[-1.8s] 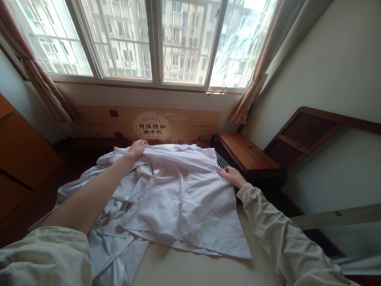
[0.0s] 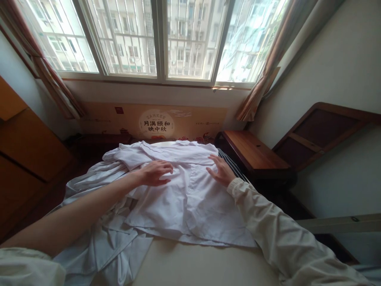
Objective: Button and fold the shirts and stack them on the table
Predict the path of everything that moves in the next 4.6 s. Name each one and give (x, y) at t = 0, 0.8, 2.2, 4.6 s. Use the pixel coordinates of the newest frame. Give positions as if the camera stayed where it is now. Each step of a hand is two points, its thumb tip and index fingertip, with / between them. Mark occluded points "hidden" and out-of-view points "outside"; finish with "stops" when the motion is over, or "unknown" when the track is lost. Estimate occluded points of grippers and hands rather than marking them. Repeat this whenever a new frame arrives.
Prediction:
white button-up shirt: (187, 192) (188, 196) (177, 197) (176, 198)
left hand: (170, 181)/(173, 177) (152, 228)/(145, 229) (136, 152)/(131, 153) (187, 140)/(189, 132)
right hand: (208, 168)/(207, 158) (226, 228)/(225, 231) (185, 167)/(187, 158) (199, 153)/(193, 151)

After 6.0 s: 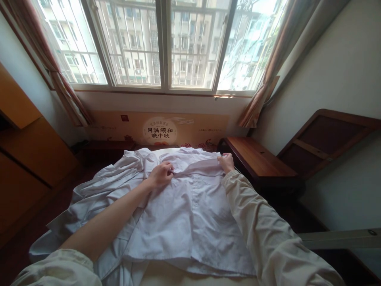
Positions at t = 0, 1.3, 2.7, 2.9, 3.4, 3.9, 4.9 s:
white button-up shirt: (187, 207) (192, 203) (191, 204) (192, 204) (191, 202) (192, 199) (195, 198)
left hand: (171, 172)/(173, 172) (165, 154)/(163, 154) (165, 164)/(162, 159) (163, 162)/(161, 156) (165, 164)/(163, 162) (166, 168)/(162, 160) (167, 171)/(162, 168)

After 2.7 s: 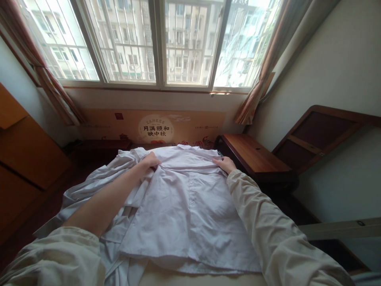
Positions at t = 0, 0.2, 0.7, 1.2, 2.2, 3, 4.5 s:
left hand: (161, 163)/(157, 158) (159, 161)/(157, 155) (161, 163)/(158, 161) (162, 167)/(158, 159) (163, 171)/(157, 167) (160, 205)/(153, 203) (180, 226)/(186, 207)
right hand: (213, 162)/(218, 162) (214, 163)/(216, 162) (215, 157)/(216, 154) (212, 167)/(218, 161) (223, 172)/(227, 173) (231, 190)/(236, 193) (206, 215)/(201, 191)

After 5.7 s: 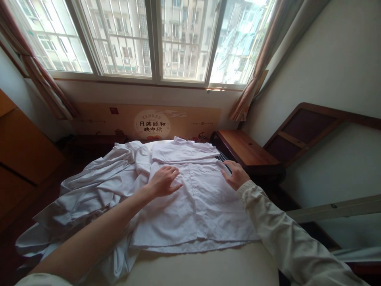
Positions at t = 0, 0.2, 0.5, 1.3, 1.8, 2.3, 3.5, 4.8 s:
left hand: (183, 185)/(182, 175) (183, 175)/(181, 162) (177, 173)/(173, 163) (176, 172)/(171, 162) (172, 166)/(169, 156) (170, 168)/(162, 158) (171, 170)/(165, 159) unknown
right hand: (222, 170)/(221, 163) (213, 165)/(213, 158) (218, 165)/(217, 161) (223, 161)/(222, 161) (221, 161)/(220, 160) (222, 162)/(222, 160) (225, 161)/(222, 156) (214, 162)/(211, 158)

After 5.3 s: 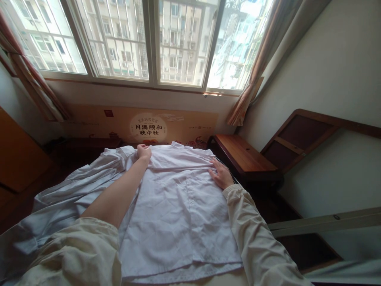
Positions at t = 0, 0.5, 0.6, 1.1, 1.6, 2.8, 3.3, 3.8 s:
left hand: (151, 149)/(147, 144) (170, 166)/(166, 157) (169, 164)/(162, 156) (171, 170)/(168, 161) stops
right hand: (210, 170)/(209, 162) (210, 169)/(209, 163) (210, 169)/(209, 163) (206, 149)/(206, 148) (195, 150)/(198, 151) (195, 147)/(198, 151) (194, 145)/(194, 144) unknown

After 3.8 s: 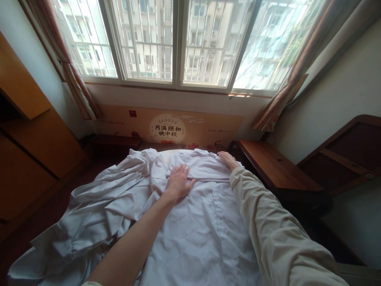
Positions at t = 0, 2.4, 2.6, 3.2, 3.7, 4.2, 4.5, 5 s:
white button-up shirt: hidden (211, 228) (212, 228) (222, 230) (231, 231) (228, 231) (227, 229) (228, 225)
left hand: (195, 180)/(191, 168) (211, 175)/(204, 163) (214, 191)/(210, 179) (219, 237)/(218, 220) outside/(212, 270) outside outside (203, 176)/(195, 179)

